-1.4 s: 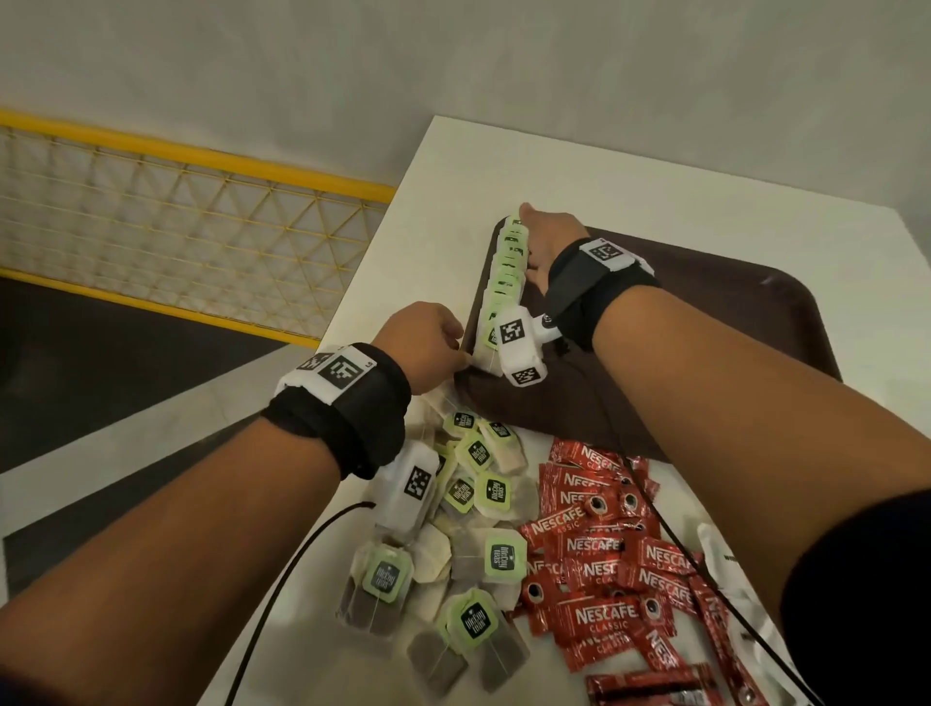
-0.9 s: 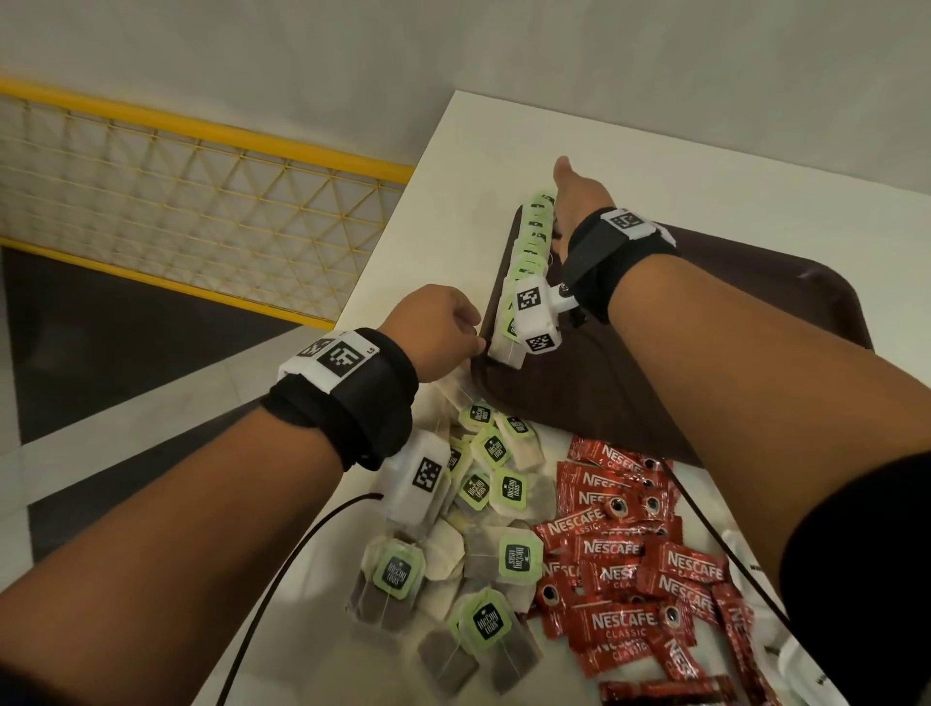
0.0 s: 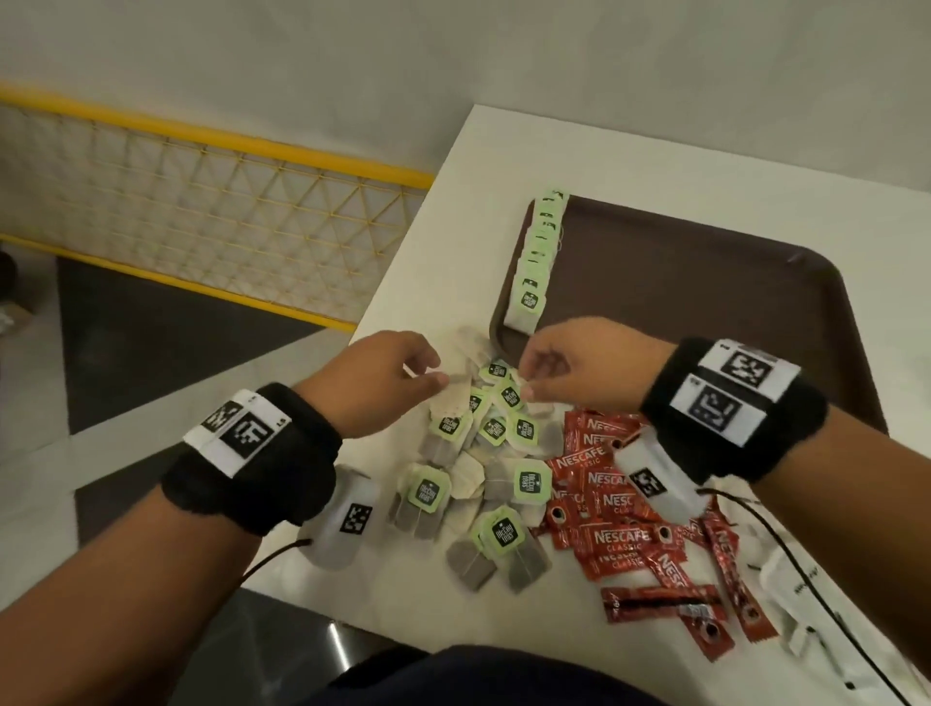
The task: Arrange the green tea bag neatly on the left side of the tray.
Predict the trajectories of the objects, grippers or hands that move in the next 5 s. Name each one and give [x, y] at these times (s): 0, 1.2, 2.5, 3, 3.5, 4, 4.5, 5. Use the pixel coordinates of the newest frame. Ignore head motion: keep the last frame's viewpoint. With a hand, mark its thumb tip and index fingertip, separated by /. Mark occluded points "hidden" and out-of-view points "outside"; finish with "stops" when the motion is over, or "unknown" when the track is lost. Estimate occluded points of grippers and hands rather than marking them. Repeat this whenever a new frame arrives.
green tea bag: [422, 499] [451, 362] [465, 298] [478, 297] [479, 303] [490, 309] [529, 322] [529, 334]
green tea bag: hidden [504, 411] [519, 309] [519, 313] [524, 315] [519, 324] hidden hidden
left hand: [449, 371]/[438, 366] [483, 378]/[447, 374] [467, 304]/[462, 300] [489, 304]/[477, 303] [478, 287]/[476, 306] [493, 303]/[480, 320] [519, 308]/[501, 307] [496, 332]/[494, 320]
right hand: [517, 389]/[521, 378] [510, 419]/[492, 406] [525, 305]/[540, 303] [524, 286]/[540, 302] [531, 316]/[540, 317] [523, 318]/[547, 322] [533, 340]/[541, 338] [521, 347]/[546, 351]

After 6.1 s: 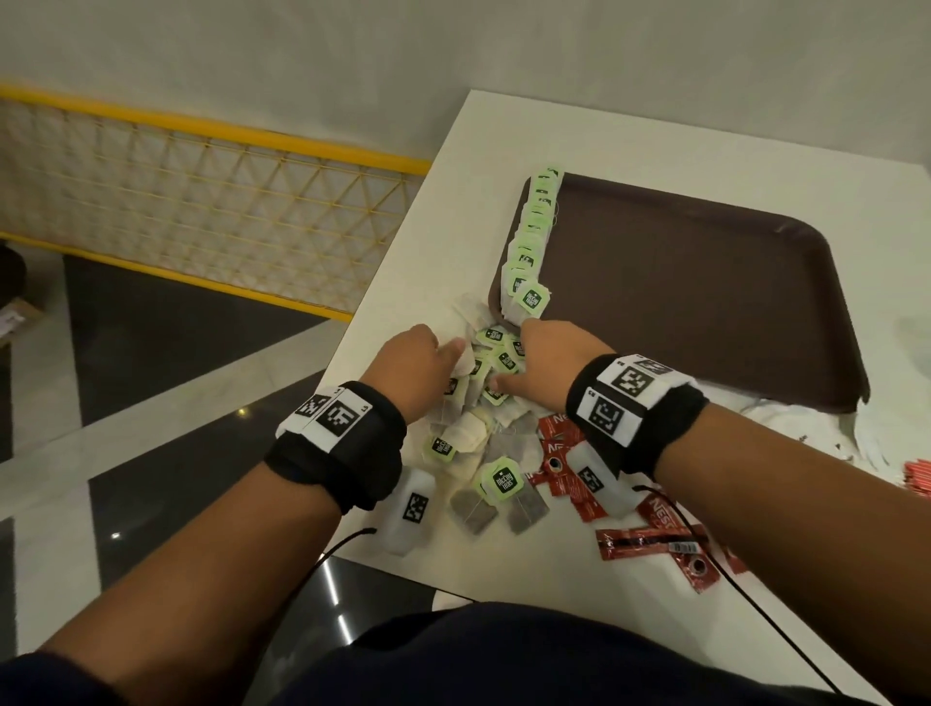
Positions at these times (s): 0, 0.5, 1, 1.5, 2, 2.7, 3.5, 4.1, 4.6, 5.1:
green tea bag: hidden hidden [556, 344] [550, 301] [576, 284] [591, 228] [582, 177] [573, 180] hidden hidden
green tea bag: hidden hidden hidden hidden [556, 226] [577, 174] [517, 132] [521, 162] [549, 162] [573, 182]
green tea bag: hidden hidden hidden hidden hidden hidden [519, 194] [514, 222] [518, 213] [522, 204]
left hand: [459, 339]/[433, 354] [481, 386]/[444, 395] [477, 315]/[469, 310] [532, 257]/[532, 258] [583, 244]/[563, 225] [575, 188]/[576, 164] [519, 146]/[519, 127] [526, 167]/[517, 158] [549, 160]/[544, 159] [525, 148]/[533, 146]
right hand: [488, 377]/[524, 352] [524, 366]/[531, 365] [552, 332]/[558, 331] [561, 256]/[554, 274] [575, 272]/[580, 249] [592, 229]/[604, 207] [585, 180]/[588, 189] [570, 182]/[585, 199] [555, 164]/[560, 164] [583, 182]/[587, 188]

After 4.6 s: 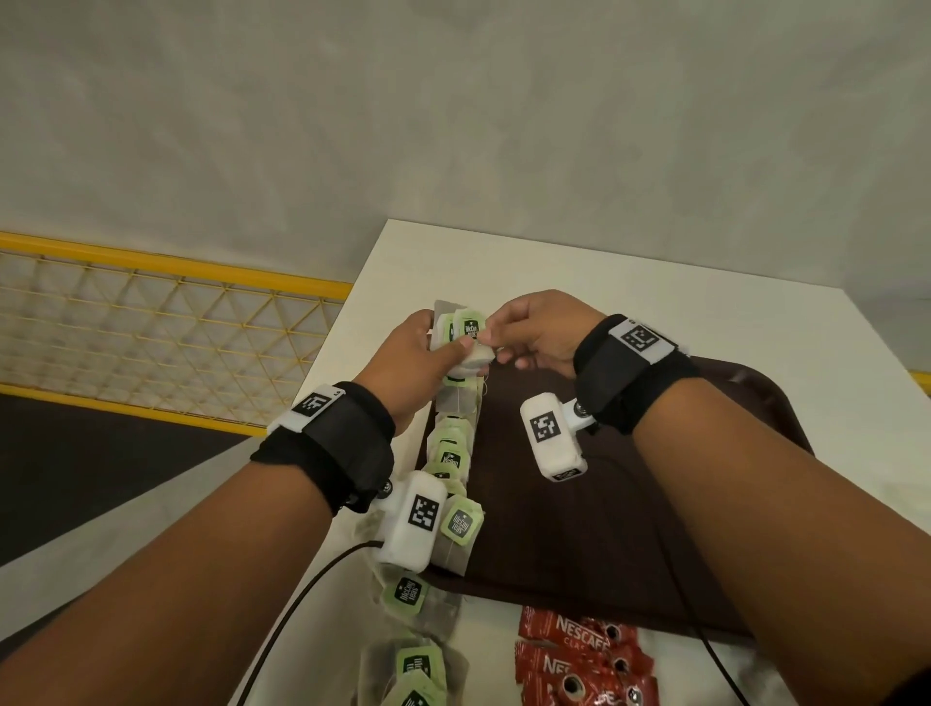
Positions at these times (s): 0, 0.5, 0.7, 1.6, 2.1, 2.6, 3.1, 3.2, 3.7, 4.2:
green tea bag: [470, 338] [503, 342] [502, 342] hidden hidden [503, 336] stops
green tea bag: hidden [441, 323] [440, 325] [473, 333] [505, 356] [500, 359] [501, 353] stops
green tea bag: [441, 382] [445, 371] [441, 376] [444, 373] [436, 375] [392, 439] [392, 439] [392, 439] [392, 439] [412, 361]
green tea bag: hidden hidden hidden hidden [432, 322] [418, 339] [350, 363] [336, 369] [311, 393] [362, 423]
left hand: [469, 336]/[465, 328] [440, 318]/[451, 311] [436, 321]/[449, 312] [465, 326]/[465, 318] [428, 332]/[441, 323] [405, 338]/[425, 322] [340, 368]/[362, 340] [323, 373]/[346, 345] [296, 403]/[294, 364] [353, 393]/[382, 401]
right hand: [477, 338]/[483, 337] [514, 340]/[519, 346] [511, 343]/[518, 351] [483, 333]/[490, 321] [512, 352]/[517, 343] [504, 347]/[517, 343] [405, 399]/[414, 390] [388, 413]/[402, 396] [398, 420]/[413, 414] [418, 374]/[440, 359]

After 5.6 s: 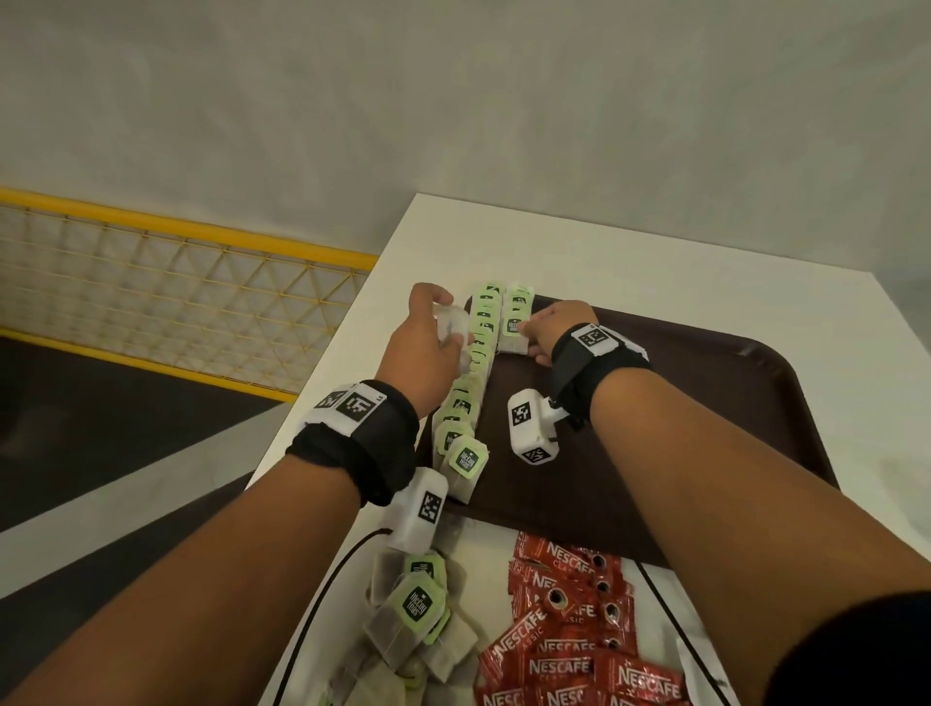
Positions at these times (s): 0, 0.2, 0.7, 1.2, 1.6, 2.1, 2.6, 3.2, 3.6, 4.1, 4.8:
green tea bag: [451, 323] [453, 322] [485, 341] [511, 342] [499, 316] [494, 318] [523, 334] [512, 338] hidden hidden hidden
green tea bag: hidden hidden hidden [468, 331] [477, 329] [471, 321] [466, 313] [465, 330] [483, 325] [510, 346] [511, 356]
left hand: [452, 336]/[452, 301] [458, 336]/[438, 291] [492, 353]/[462, 309] [482, 330]/[478, 305] [482, 293]/[489, 311] [481, 293]/[484, 303] [448, 312]/[475, 295] [451, 325]/[439, 300] [469, 321]/[453, 293] [462, 319]/[448, 300] [441, 374]/[439, 371]
right hand: [520, 327]/[527, 324] [517, 318]/[522, 338] [489, 298]/[482, 301] [525, 337]/[519, 328] [500, 319]/[499, 308] [505, 294]/[517, 287] [531, 335]/[539, 334] [514, 329]/[531, 342] [487, 331]/[495, 339] [518, 348]/[529, 348] [511, 356]/[532, 365]

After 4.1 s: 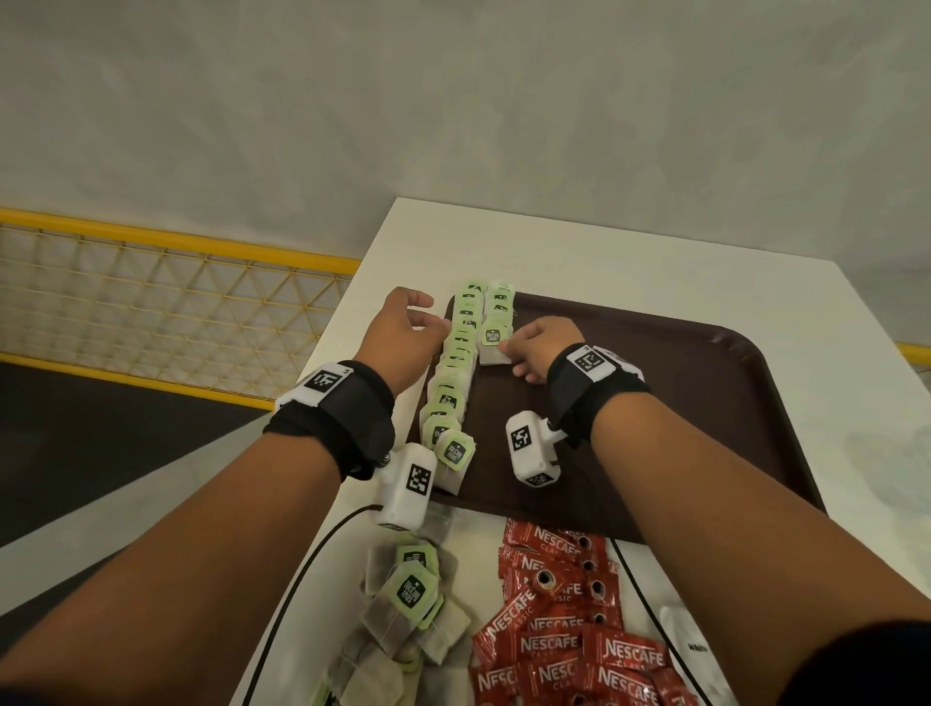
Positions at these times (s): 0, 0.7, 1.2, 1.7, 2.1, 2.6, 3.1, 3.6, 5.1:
green tea bag: hidden hidden hidden hidden [401, 559] [446, 462] [487, 377] [517, 359] hidden
green tea bag: hidden hidden hidden hidden hidden hidden hidden [434, 363] [489, 357]
green tea bag: hidden hidden hidden hidden hidden hidden [439, 371] [411, 348] [416, 343]
left hand: [444, 317]/[430, 299] [425, 369]/[424, 367] [380, 504]/[396, 479] [412, 529]/[391, 483] [387, 524]/[374, 486] [413, 446]/[418, 433] [469, 397]/[441, 362] [441, 368]/[417, 346] [419, 343]/[415, 337]
right hand: [500, 343]/[511, 344] [493, 350]/[513, 358] [402, 591]/[435, 547] [403, 605]/[411, 560] [411, 569]/[415, 542] [442, 461]/[435, 443] [484, 390]/[496, 388] [525, 358]/[527, 355] [497, 346]/[510, 343]

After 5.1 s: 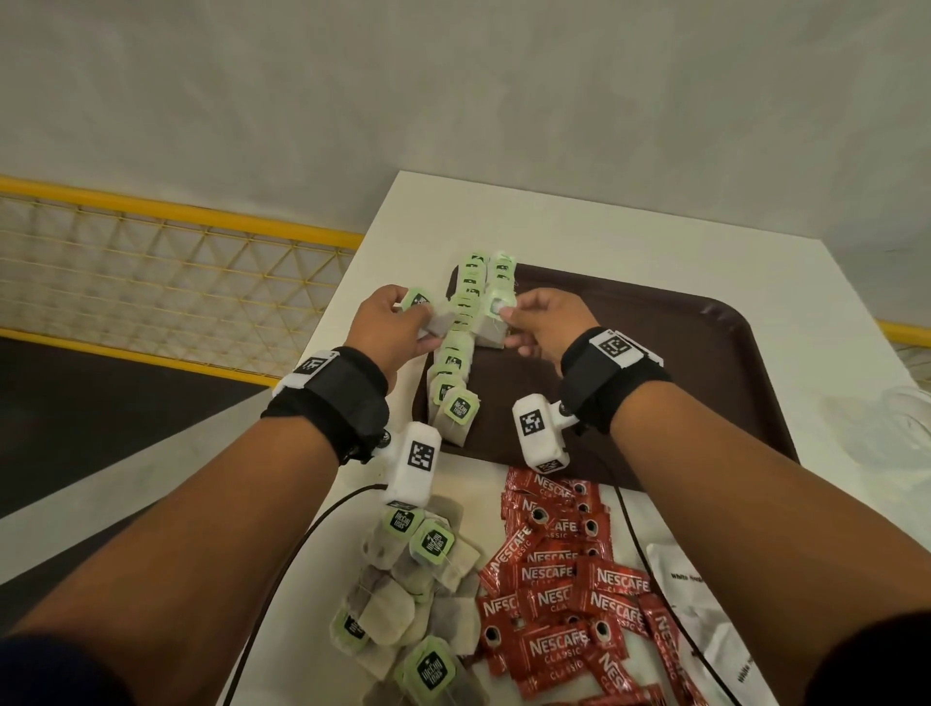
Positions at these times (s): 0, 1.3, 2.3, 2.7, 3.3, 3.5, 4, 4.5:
green tea bag: [495, 316] [489, 340] [489, 340] [489, 340] [489, 340] [489, 340] [489, 340] hidden
green tea bag: [423, 307] [478, 319] [490, 318] [484, 293] [493, 300] [488, 304] [512, 297] [531, 273]
green tea bag: hidden [451, 314] [448, 315] [467, 328] [459, 296] [464, 296] [474, 305] [482, 313]
left hand: [426, 307]/[422, 301] [471, 328]/[465, 322] [437, 313]/[464, 303] [461, 309]/[465, 315] [447, 283]/[447, 290] [450, 285]/[450, 288] [458, 293]/[455, 297] [465, 297]/[476, 315]
right hand: [499, 311]/[512, 308] [474, 326]/[478, 321] [496, 299]/[489, 285] [486, 298]/[489, 296] [492, 309]/[497, 301] [487, 300]/[495, 303] [515, 296]/[525, 292] [535, 269]/[542, 270]

